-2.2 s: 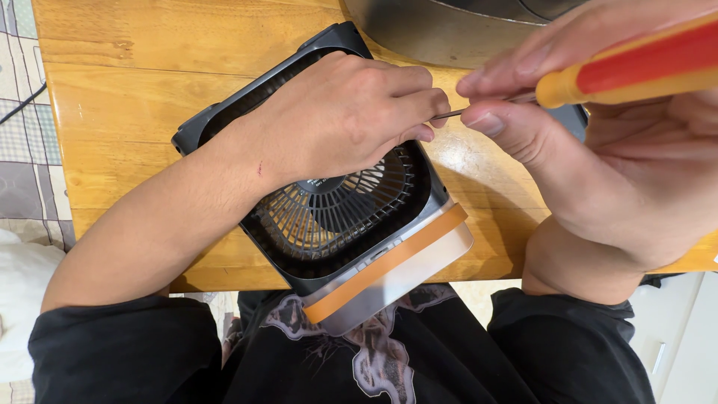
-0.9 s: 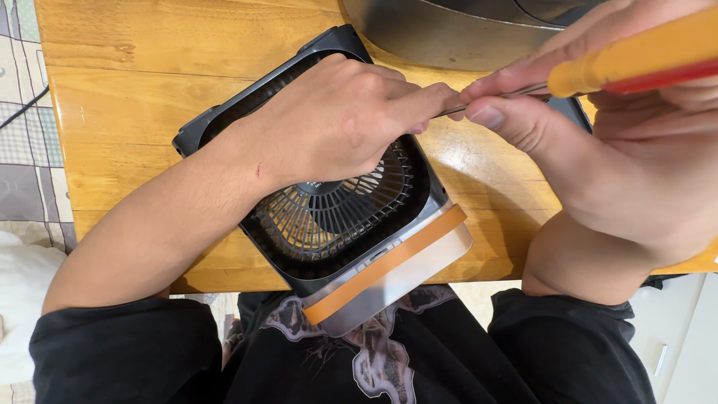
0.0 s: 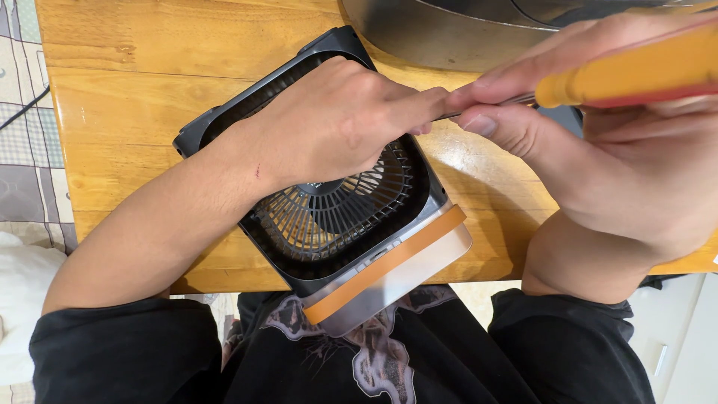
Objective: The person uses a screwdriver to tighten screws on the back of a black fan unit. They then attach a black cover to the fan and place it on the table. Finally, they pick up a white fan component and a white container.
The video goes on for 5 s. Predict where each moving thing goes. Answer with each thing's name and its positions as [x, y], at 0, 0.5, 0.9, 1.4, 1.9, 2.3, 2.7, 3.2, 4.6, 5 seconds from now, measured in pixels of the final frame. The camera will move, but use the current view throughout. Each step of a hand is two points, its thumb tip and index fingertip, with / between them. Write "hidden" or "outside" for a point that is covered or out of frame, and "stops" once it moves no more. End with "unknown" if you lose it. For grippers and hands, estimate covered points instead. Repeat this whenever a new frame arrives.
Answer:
red and yellow screwdriver: [567, 89] [570, 91] [562, 81] [554, 84] [566, 84] [578, 94] [571, 89] [574, 86] [572, 87] [582, 100]
left hand: [384, 110]/[439, 105] [430, 124]/[438, 109] [410, 111]/[440, 118] [404, 110]/[440, 114] [385, 108]/[444, 112] [383, 109]/[445, 113] [381, 106]/[443, 111] [374, 109]/[444, 112] [369, 117]/[440, 116] [385, 115]/[441, 114]
right hand: [461, 111]/[484, 91] [447, 106]/[518, 98] [456, 119]/[522, 100] [444, 137]/[508, 115] [449, 137]/[516, 105] [470, 138]/[542, 103] [477, 143]/[553, 104] [482, 153]/[561, 110] [469, 162]/[548, 106] [498, 168]/[590, 112]

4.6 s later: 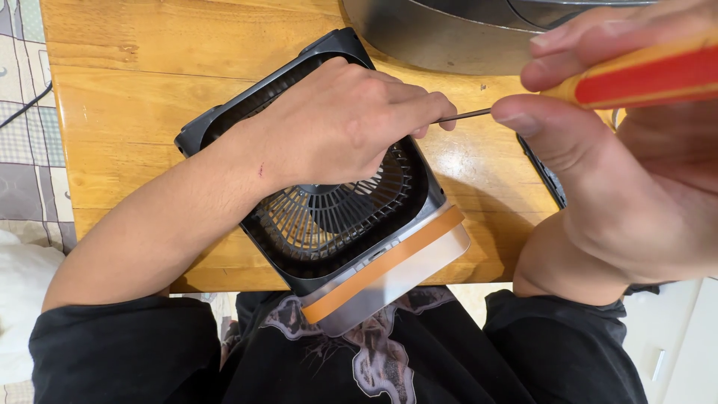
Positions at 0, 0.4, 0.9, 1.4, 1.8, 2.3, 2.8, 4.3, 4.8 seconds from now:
red and yellow screwdriver: [572, 91] [582, 104] [568, 112] [574, 103] [575, 106] [583, 87] [569, 103] [580, 91] [562, 89]
left hand: [373, 118]/[442, 118] [388, 117]/[443, 117] [381, 119]/[442, 119] [379, 120]/[441, 120] [387, 117]/[440, 118] [371, 119]/[440, 119] [386, 117]/[440, 119] [370, 118]/[439, 119] [384, 121]/[446, 113]
right hand: [471, 163]/[549, 109] [499, 170]/[590, 114] [495, 178]/[585, 120] [476, 178]/[561, 118] [504, 184]/[604, 122] [479, 183]/[567, 116] [492, 192]/[589, 127] [483, 201]/[576, 132] [489, 203]/[587, 134]

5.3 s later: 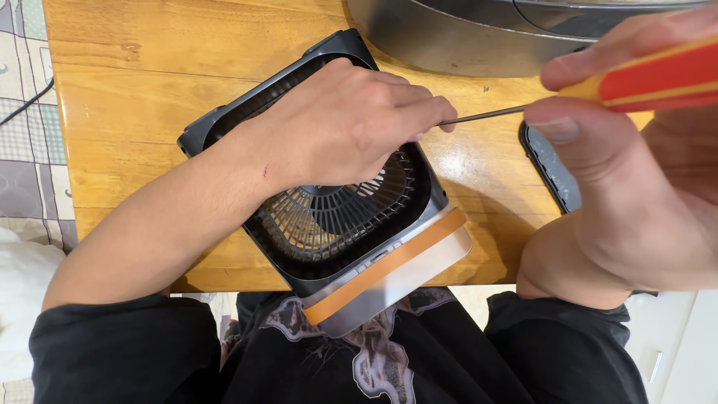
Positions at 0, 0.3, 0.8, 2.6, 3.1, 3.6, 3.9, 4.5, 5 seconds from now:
red and yellow screwdriver: [587, 93] [583, 94] [590, 87] hidden [672, 230] [664, 233] [638, 207] [659, 146] [666, 129]
black fan unit with orange strap: [328, 187] [329, 187] [327, 186] [330, 186] [329, 188] [329, 188] [329, 184] [321, 164] [321, 147]
left hand: [386, 117]/[442, 116] [384, 114]/[422, 123] [387, 114]/[424, 121] [429, 139]/[409, 134] [425, 135]/[410, 132] [426, 136]/[411, 133] [414, 126]/[406, 127] [436, 215]/[436, 164] [452, 235]/[452, 141]
right hand: [497, 199]/[606, 128] [499, 203]/[608, 134] [505, 204]/[622, 134] unknown

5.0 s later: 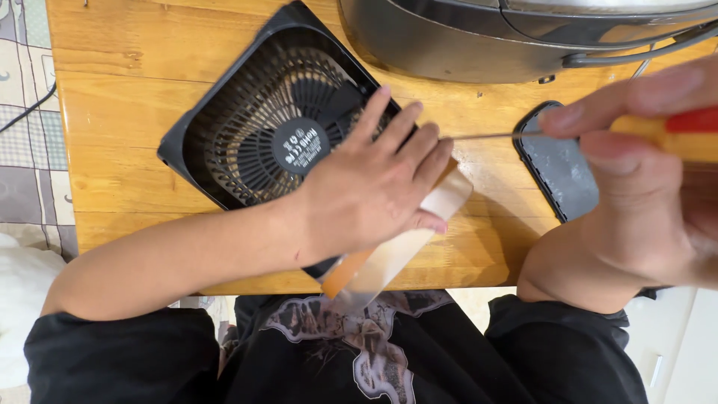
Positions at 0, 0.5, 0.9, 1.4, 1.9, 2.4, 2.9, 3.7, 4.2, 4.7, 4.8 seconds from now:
red and yellow screwdriver: [644, 130] [656, 74] [631, 71] [615, 84] [611, 80] [633, 85] [620, 91] [613, 93] [601, 97] [612, 93] [613, 91]
left hand: [445, 236]/[444, 144] [449, 197]/[434, 126] [451, 195]/[434, 125] stops
right hand: [599, 155]/[607, 119] [620, 107]/[619, 63] [614, 99]/[607, 39] [593, 75]/[645, 20] [597, 85]/[637, 24] [609, 90]/[634, 25] [596, 99]/[626, 38] [601, 100]/[621, 45] [567, 110]/[597, 53] [569, 105]/[601, 35] [574, 102]/[604, 29]

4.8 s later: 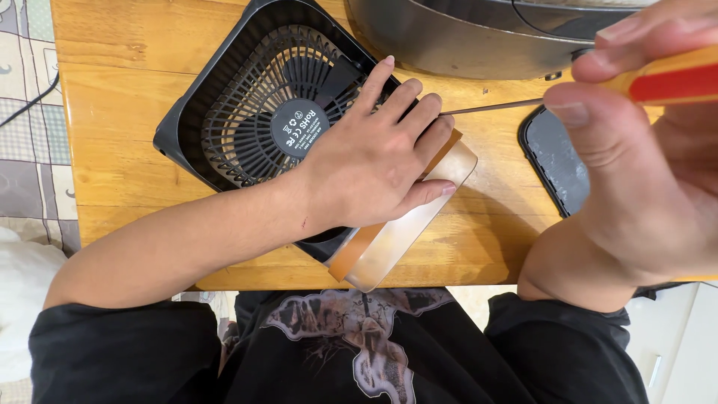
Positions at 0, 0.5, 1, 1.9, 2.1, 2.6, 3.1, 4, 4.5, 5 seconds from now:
red and yellow screwdriver: [624, 86] [622, 87] [621, 96] [631, 86] [647, 83] [627, 94] [633, 98] [615, 90] [613, 82] [616, 77]
right hand: [583, 98]/[615, 24] [593, 103]/[596, 46] [597, 100]/[612, 49] [601, 93]/[635, 48] [621, 88]/[648, 31] [607, 90]/[629, 53] [616, 103]/[617, 56] [583, 92]/[610, 53] [584, 90]/[612, 46] [579, 89]/[610, 38]

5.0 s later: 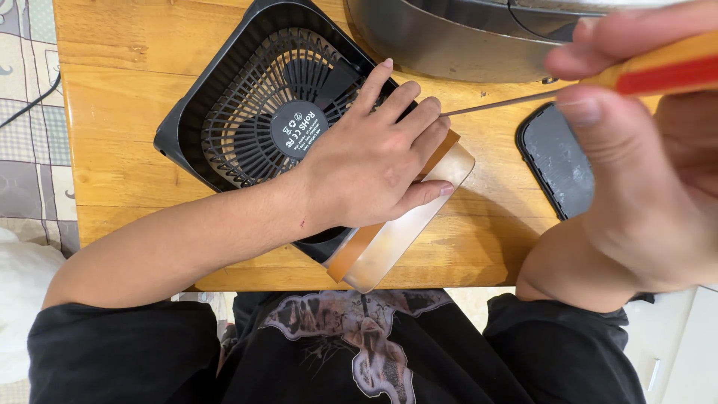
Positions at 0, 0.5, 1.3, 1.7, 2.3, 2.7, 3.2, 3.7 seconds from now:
red and yellow screwdriver: [611, 80] [615, 85] [618, 71] [623, 68] [612, 83] [622, 76] [610, 70] [618, 65]
left hand: [452, 188]/[438, 121] [453, 189]/[438, 121] [454, 190]/[458, 123] [454, 190]/[458, 124] [455, 190]/[460, 122] [454, 190]/[456, 120] [454, 192]/[443, 115] [454, 192]/[441, 115]
right hand: [576, 92]/[606, 42] [593, 86]/[624, 32] [552, 92]/[585, 30] [592, 80]/[622, 15] [583, 91]/[617, 18] [595, 88]/[623, 41] [594, 74]/[619, 28] [555, 77]/[588, 54]

